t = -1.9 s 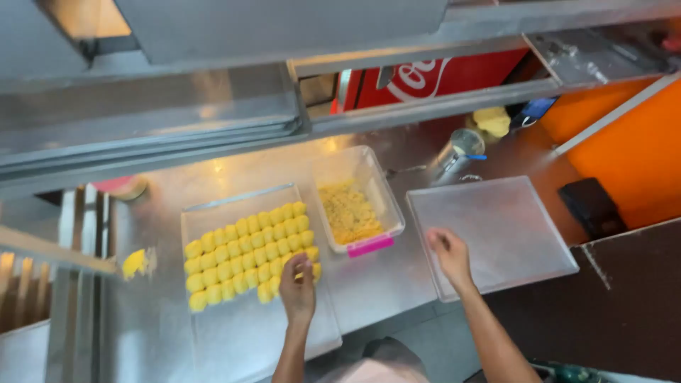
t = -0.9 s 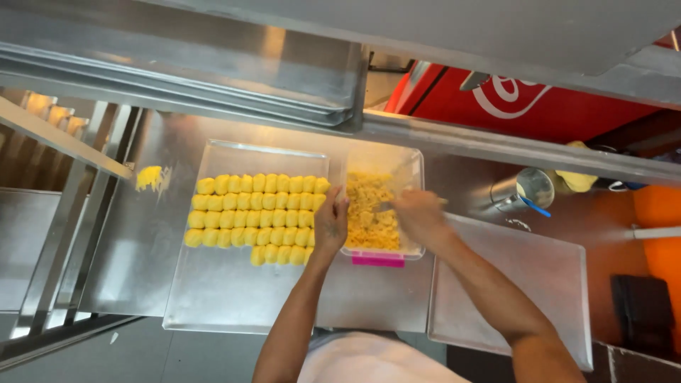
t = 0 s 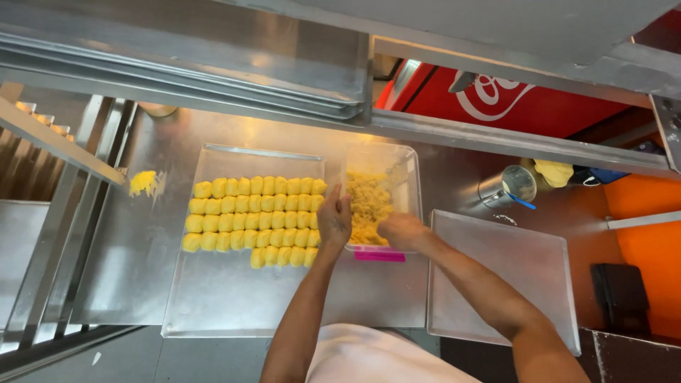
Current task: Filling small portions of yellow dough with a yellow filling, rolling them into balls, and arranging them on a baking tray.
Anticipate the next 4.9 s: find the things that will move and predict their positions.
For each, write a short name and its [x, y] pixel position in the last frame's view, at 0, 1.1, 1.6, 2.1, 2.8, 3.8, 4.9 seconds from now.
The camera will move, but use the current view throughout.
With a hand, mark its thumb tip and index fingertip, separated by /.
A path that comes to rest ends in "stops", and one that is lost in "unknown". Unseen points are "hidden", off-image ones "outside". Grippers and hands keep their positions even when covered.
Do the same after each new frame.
clear plastic tub of yellow filling with pink latch: [380, 199] [379, 204] [384, 202] [385, 208] [391, 215] [388, 217] [386, 226]
left hand: [346, 195]/[338, 184] [346, 197]/[338, 185] [351, 195]/[342, 183] [353, 199]/[345, 187] [357, 208]/[351, 194] [353, 208]/[345, 193] [353, 216]/[346, 201]
right hand: [388, 236]/[383, 237] [374, 229]/[371, 224] [381, 215]/[381, 215] [389, 206]/[382, 199] [385, 242]/[389, 240] [377, 242]/[377, 239] [373, 240]/[371, 237]

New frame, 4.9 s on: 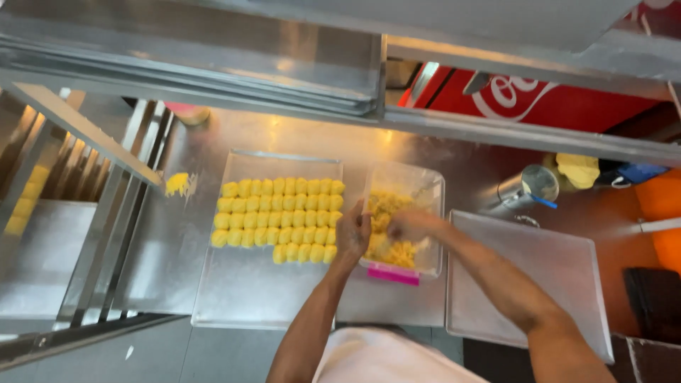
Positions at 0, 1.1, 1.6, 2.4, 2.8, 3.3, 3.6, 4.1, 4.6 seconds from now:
metal fork: hidden hidden hidden hidden [409, 252] [441, 275] [429, 286] [440, 266] [410, 297]
right hand: [391, 237]/[389, 235] [408, 240]/[408, 235] [391, 246]/[393, 244] [396, 221]/[394, 220] [406, 251]/[410, 252] [451, 308]/[443, 284] [428, 306]/[429, 305] [446, 285]/[435, 273] [409, 323]/[405, 312]

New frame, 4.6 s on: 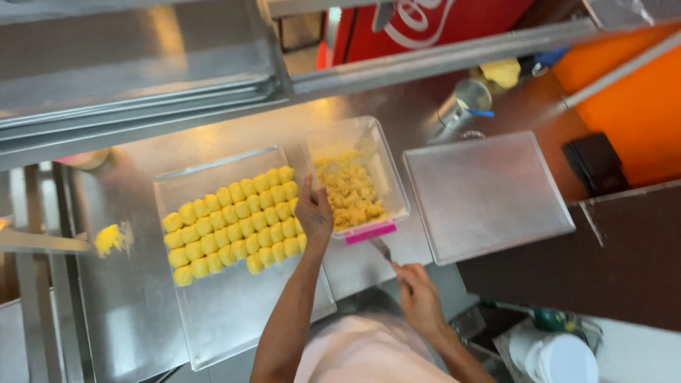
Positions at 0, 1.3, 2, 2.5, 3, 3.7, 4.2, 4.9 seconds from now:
metal fork: [389, 259] hidden [396, 160] stops
small yellow dough portion: [254, 264] [257, 259] [322, 268] [369, 246] [350, 239] [347, 201] [346, 183] [353, 160]
left hand: [322, 188]/[307, 177] [265, 266]/[261, 248] [332, 274]/[322, 264] [384, 248]/[348, 230] [344, 246]/[337, 225] [332, 230]/[319, 220] [328, 198]/[314, 188] [323, 134]/[355, 142]
right hand: [399, 278]/[392, 269] [434, 190]/[445, 175] [383, 254]/[372, 238] [379, 247]/[366, 239] [357, 239]/[347, 231] [366, 193]/[364, 191] [352, 199]/[348, 188] [361, 161]/[356, 154]

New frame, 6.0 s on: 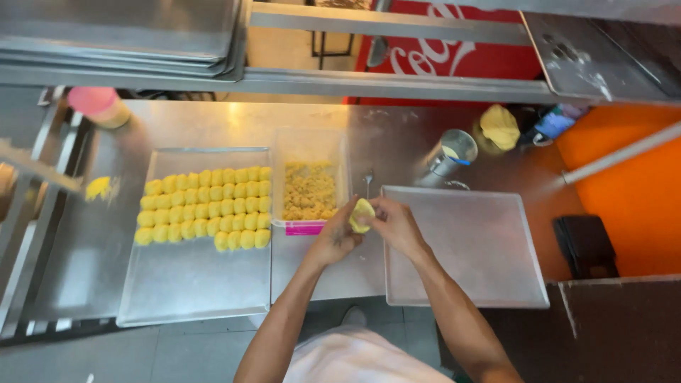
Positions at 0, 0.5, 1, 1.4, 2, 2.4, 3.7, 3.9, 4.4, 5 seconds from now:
small yellow dough portion: [362, 215] [357, 249] [346, 251] [345, 266] [337, 267] [320, 281] [397, 208] [402, 206] stops
small yellow dough portion: [221, 242] [221, 242] [221, 242] [221, 242] [221, 242] [221, 242] [221, 242] [223, 240] [229, 250] [286, 246]
left hand: [363, 239]/[358, 196] [347, 253]/[352, 235] [339, 257]/[339, 227] [325, 278]/[323, 260] [324, 261]/[319, 254] [246, 266]/[243, 259] [199, 251]/[195, 243] [210, 230]/[202, 238] [233, 250]/[203, 237] [282, 247]/[273, 226]
right hand: [361, 220]/[363, 204] [355, 258]/[355, 238] [347, 268]/[350, 246] [348, 269]/[347, 269] [333, 226]/[339, 229] [317, 285]/[313, 273] [395, 201]/[400, 196] [422, 199]/[432, 191] [366, 235]/[362, 228] [280, 245]/[270, 220]

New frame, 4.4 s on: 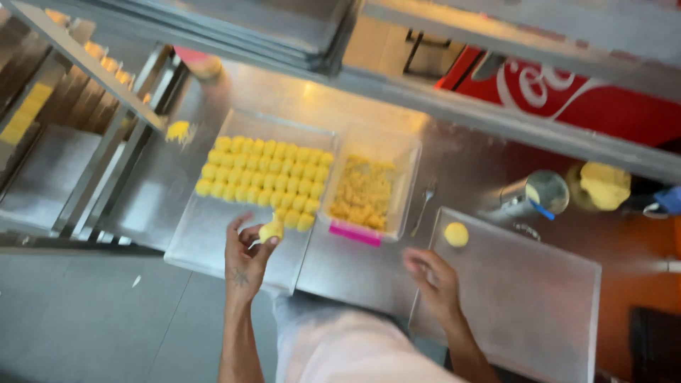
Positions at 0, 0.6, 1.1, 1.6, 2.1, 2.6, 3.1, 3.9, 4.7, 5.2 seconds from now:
small yellow dough portion: [271, 230] [323, 246] [358, 160] [356, 159] [357, 177] [367, 170] [371, 176] [388, 180] [392, 223] [414, 289]
left hand: [274, 238]/[251, 215] [322, 256]/[319, 230] [312, 204]/[302, 175] [318, 207]/[312, 173] [310, 201]/[307, 168] [344, 147]/[348, 141] [354, 197]/[371, 154] [378, 220]/[380, 168] [381, 217]/[387, 207] [413, 336]/[440, 324]
right hand: [409, 265]/[407, 255] [320, 250]/[318, 220] [354, 161]/[352, 155] [346, 172]/[351, 170] [348, 186]/[350, 179] [376, 180]/[377, 167] [375, 179]/[380, 173] [379, 185]/[388, 178] [389, 225]/[392, 210] [427, 315]/[428, 298]

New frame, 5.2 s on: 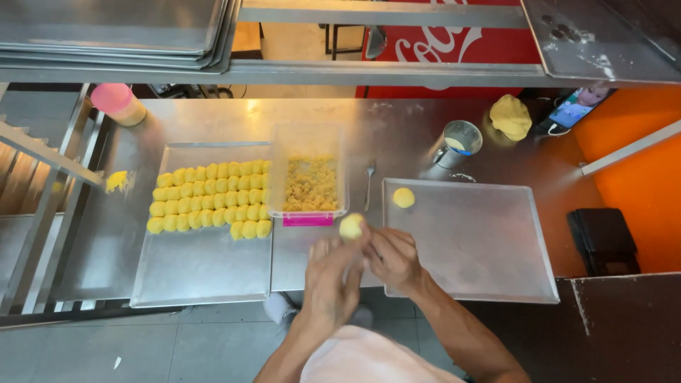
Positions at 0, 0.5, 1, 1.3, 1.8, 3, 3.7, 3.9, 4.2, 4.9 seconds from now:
small yellow dough portion: [352, 227] [342, 264] [338, 260] [320, 258] [315, 269] [427, 189] [417, 191] stops
small yellow dough portion: [236, 230] [236, 230] [236, 230] [236, 230] [236, 230] [236, 230] [241, 229] [236, 233] [244, 226] [296, 192]
left hand: [355, 259]/[368, 236] [340, 277]/[337, 259] [332, 260]/[334, 257] [304, 273]/[312, 269] [273, 256]/[287, 252] [237, 237]/[240, 233] [247, 219]/[239, 225] [236, 233]/[228, 226] [244, 222]/[242, 208] [249, 214]/[225, 186]
right hand: [366, 241]/[361, 227] [344, 264]/[344, 261] [343, 262]/[337, 261] [335, 241]/[335, 243] [312, 268]/[310, 264] [418, 199]/[419, 189] [392, 170]/[387, 165] [310, 202]/[306, 187] [239, 228]/[235, 204] [294, 188]/[295, 184]

